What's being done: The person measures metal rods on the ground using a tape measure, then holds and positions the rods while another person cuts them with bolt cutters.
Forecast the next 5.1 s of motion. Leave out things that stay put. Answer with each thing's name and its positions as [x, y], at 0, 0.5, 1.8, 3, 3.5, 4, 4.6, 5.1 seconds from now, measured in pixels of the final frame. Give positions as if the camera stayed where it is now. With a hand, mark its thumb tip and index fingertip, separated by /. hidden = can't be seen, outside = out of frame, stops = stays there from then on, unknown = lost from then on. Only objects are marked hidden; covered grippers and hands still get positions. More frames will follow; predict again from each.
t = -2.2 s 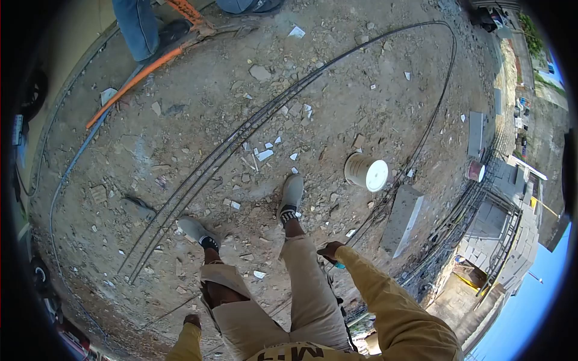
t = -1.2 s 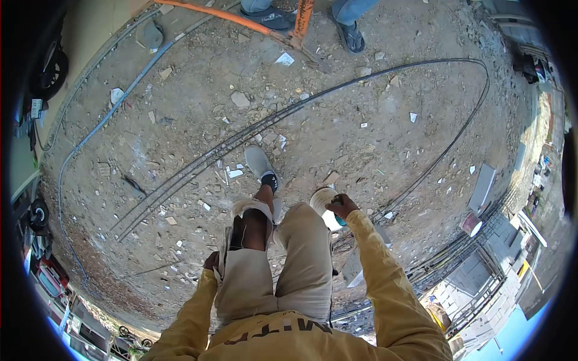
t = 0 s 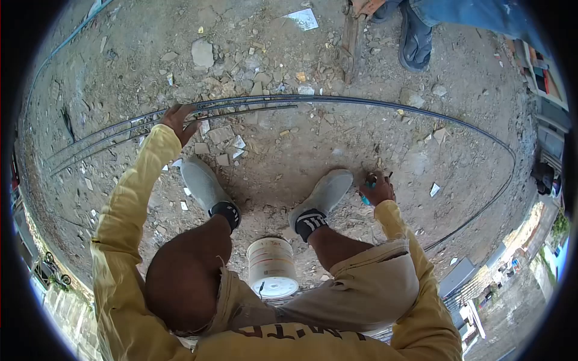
long bent steel rod: [379, 102] [392, 101] [343, 89] [374, 101] [371, 98] [370, 98] [372, 91] [377, 88]
long bent steel rod: [316, 100] [323, 94] [293, 96] [295, 100] stops
left hand: [196, 124]/[193, 109] [238, 106]/[235, 97] [238, 105]/[233, 99] [238, 101]/[235, 99] [237, 98]/[235, 94] [238, 97]/[235, 92] [239, 90]/[234, 87] [238, 89]/[236, 84]
right hand: [362, 187]/[376, 173] [365, 121]/[373, 111] [301, 117]/[298, 97] [322, 103]/[328, 93] [322, 97]/[328, 92] [322, 97]/[328, 91] [323, 91]/[330, 85] [326, 89]/[331, 84]

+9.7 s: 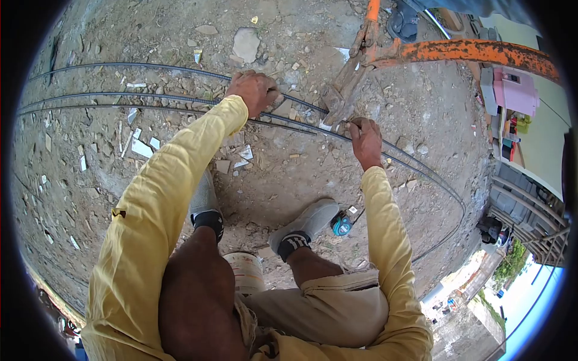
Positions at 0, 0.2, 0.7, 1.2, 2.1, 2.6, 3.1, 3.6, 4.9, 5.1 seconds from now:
left hand: [277, 100]/[271, 96] [277, 96]/[272, 92] [277, 95]/[272, 90] [276, 94]/[270, 89] [275, 96]/[271, 90] [274, 96]/[272, 89] [275, 96]/[271, 89] [273, 95]/[269, 88] [264, 91]/[259, 84] [262, 90]/[259, 81]

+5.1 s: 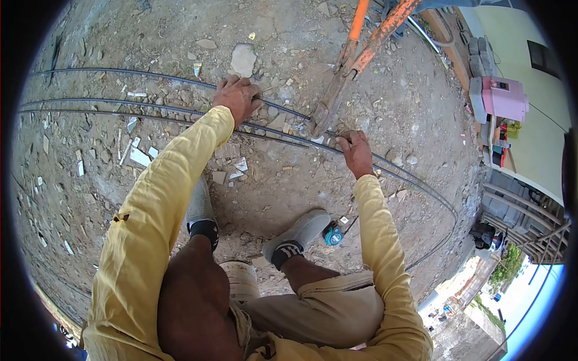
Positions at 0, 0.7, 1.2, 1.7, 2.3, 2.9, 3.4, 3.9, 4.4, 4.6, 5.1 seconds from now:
long bent steel rod: [363, 148] [369, 162] [361, 176] [366, 168] [366, 168] [359, 168] stops
long bent steel rod: [312, 143] [309, 142] [312, 140] [315, 130] [316, 124] stops
left hand: [258, 105]/[255, 96] [260, 129]/[252, 119] [262, 127]/[254, 114] [268, 113]/[260, 103] [271, 106]/[263, 97] [269, 106]/[261, 97] [266, 107]/[261, 91] stops
right hand: [339, 140]/[345, 138] [348, 155]/[353, 153] [333, 158]/[339, 155] [339, 144]/[343, 141] [342, 140]/[347, 138] [332, 158]/[340, 152] stops

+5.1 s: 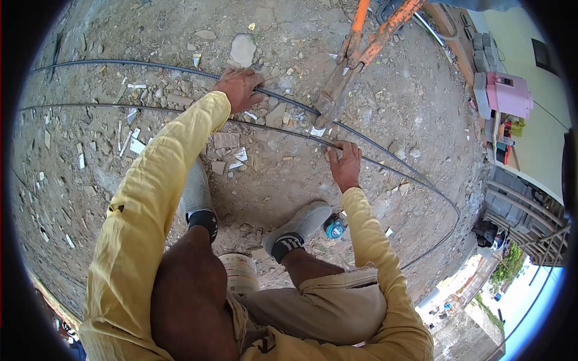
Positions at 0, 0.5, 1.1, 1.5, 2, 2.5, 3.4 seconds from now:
long bent steel rod: [359, 156] [359, 152] [359, 151] [359, 152] [359, 151] [359, 151] [366, 145]
long bent steel rod: [316, 112] [316, 112] [316, 112] [316, 113] [318, 112] [319, 111] [348, 131]

